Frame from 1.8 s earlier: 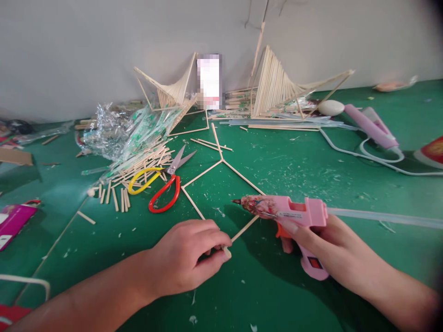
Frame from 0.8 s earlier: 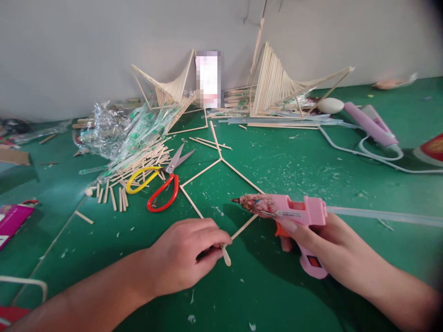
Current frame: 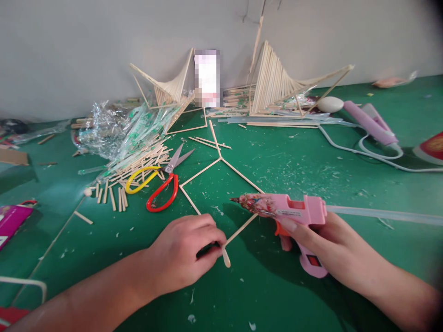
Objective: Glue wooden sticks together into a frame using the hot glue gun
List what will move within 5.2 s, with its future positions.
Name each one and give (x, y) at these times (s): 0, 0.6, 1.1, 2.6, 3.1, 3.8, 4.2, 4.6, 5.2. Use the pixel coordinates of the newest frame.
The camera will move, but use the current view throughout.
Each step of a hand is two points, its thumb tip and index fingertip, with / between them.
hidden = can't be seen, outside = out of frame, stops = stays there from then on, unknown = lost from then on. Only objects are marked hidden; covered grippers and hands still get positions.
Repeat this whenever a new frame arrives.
left hand: (218, 247)/(226, 247) (208, 244)/(225, 229) (210, 223)/(209, 220) (186, 202)/(196, 182) (195, 213)/(207, 202) (223, 255)/(229, 242) (220, 247)/(230, 236) (224, 250)/(231, 240) (225, 247)/(227, 245)
right hand: (280, 215)/(286, 242) (280, 216)/(276, 236) (279, 217)/(276, 237) (283, 218)/(278, 238) (279, 216)/(270, 229) (278, 215)/(278, 236) (278, 215)/(272, 232) (277, 215)/(276, 235) (276, 215)/(284, 241)

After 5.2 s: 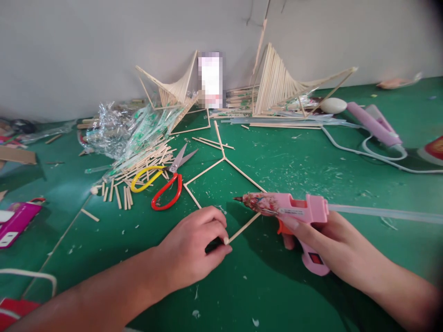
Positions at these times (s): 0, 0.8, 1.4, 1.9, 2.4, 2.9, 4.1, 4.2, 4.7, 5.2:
pink hot glue gun with orange trigger: (297, 212) (298, 213) (296, 212) (335, 184) (344, 173) (346, 179) stops
square wooden stick frame: (226, 193) (227, 193) (227, 193) (229, 195) (229, 200) (226, 204) (227, 207) stops
left hand: (228, 244)/(231, 243) (224, 243)/(231, 246) (223, 242)/(232, 251) (210, 235)/(230, 230) (228, 237)/(236, 239) (211, 224)/(219, 233) (218, 240)/(227, 244) (218, 240)/(227, 244) (220, 244)/(225, 245) (220, 243)/(223, 246)
right hand: (280, 214)/(287, 239) (284, 214)/(287, 239) (284, 215)/(286, 239) (334, 177)/(302, 202) (351, 158)/(334, 200) (347, 173)/(353, 190) (205, 167)/(207, 162) (205, 167)/(206, 162) (232, 148)/(232, 142) (281, 128)/(281, 121)

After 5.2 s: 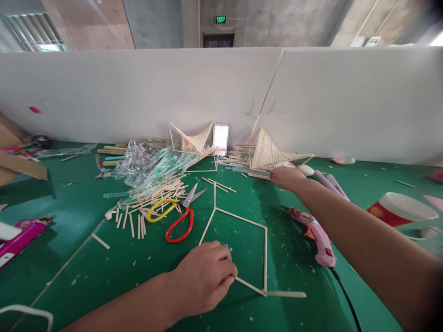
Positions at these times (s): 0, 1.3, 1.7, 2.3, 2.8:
square wooden stick frame: (235, 244) (237, 250) (237, 250) (232, 234) (239, 227)
long wooden stick: hidden (254, 284) (213, 199) (209, 200) (227, 206)
left hand: (231, 278)/(233, 281) (229, 276)/(246, 271) (215, 243)/(220, 239) (210, 231)/(214, 224) (213, 239)/(218, 238)
right hand: (270, 182)/(270, 177) outside/(254, 309) (281, 325)/(284, 308) (276, 261)/(277, 263) (307, 238)/(326, 256)

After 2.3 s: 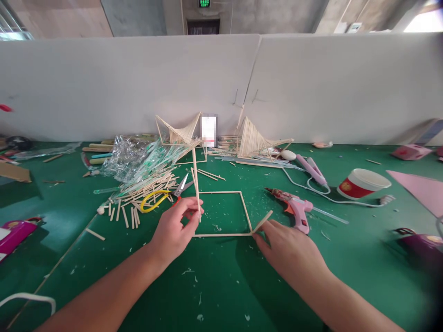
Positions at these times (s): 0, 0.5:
square wooden stick frame: (220, 214) (225, 207)
long wooden stick: (197, 184) (214, 189)
left hand: (198, 212)/(202, 206) (202, 219)/(206, 218)
right hand: (259, 233)/(260, 235) (285, 211)/(301, 224)

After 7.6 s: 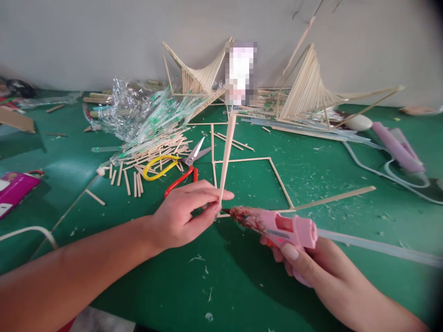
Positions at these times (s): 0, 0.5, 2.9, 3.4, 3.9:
pink hot glue gun with orange trigger: (282, 234) (286, 230) outside outside outside
long wooden stick: (226, 160) (242, 164) (290, 201) stops
left hand: (217, 205)/(232, 203) (221, 208)/(236, 206) (239, 215)/(251, 213) stops

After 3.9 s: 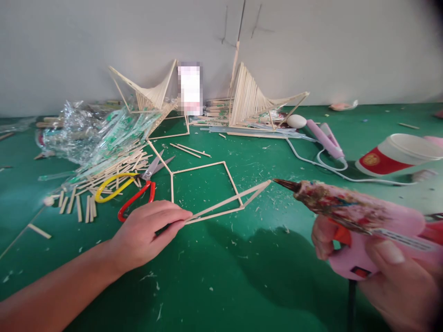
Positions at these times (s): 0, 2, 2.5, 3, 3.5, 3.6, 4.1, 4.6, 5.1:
pink hot glue gun with orange trigger: (368, 224) (311, 208) (319, 208) (329, 209) (358, 222) (356, 223) (364, 226) stops
long wooden stick: (228, 201) (213, 183) (220, 188) (223, 192) (229, 200) stops
right hand: (367, 233)/(327, 194) (304, 211)/(277, 212) unknown

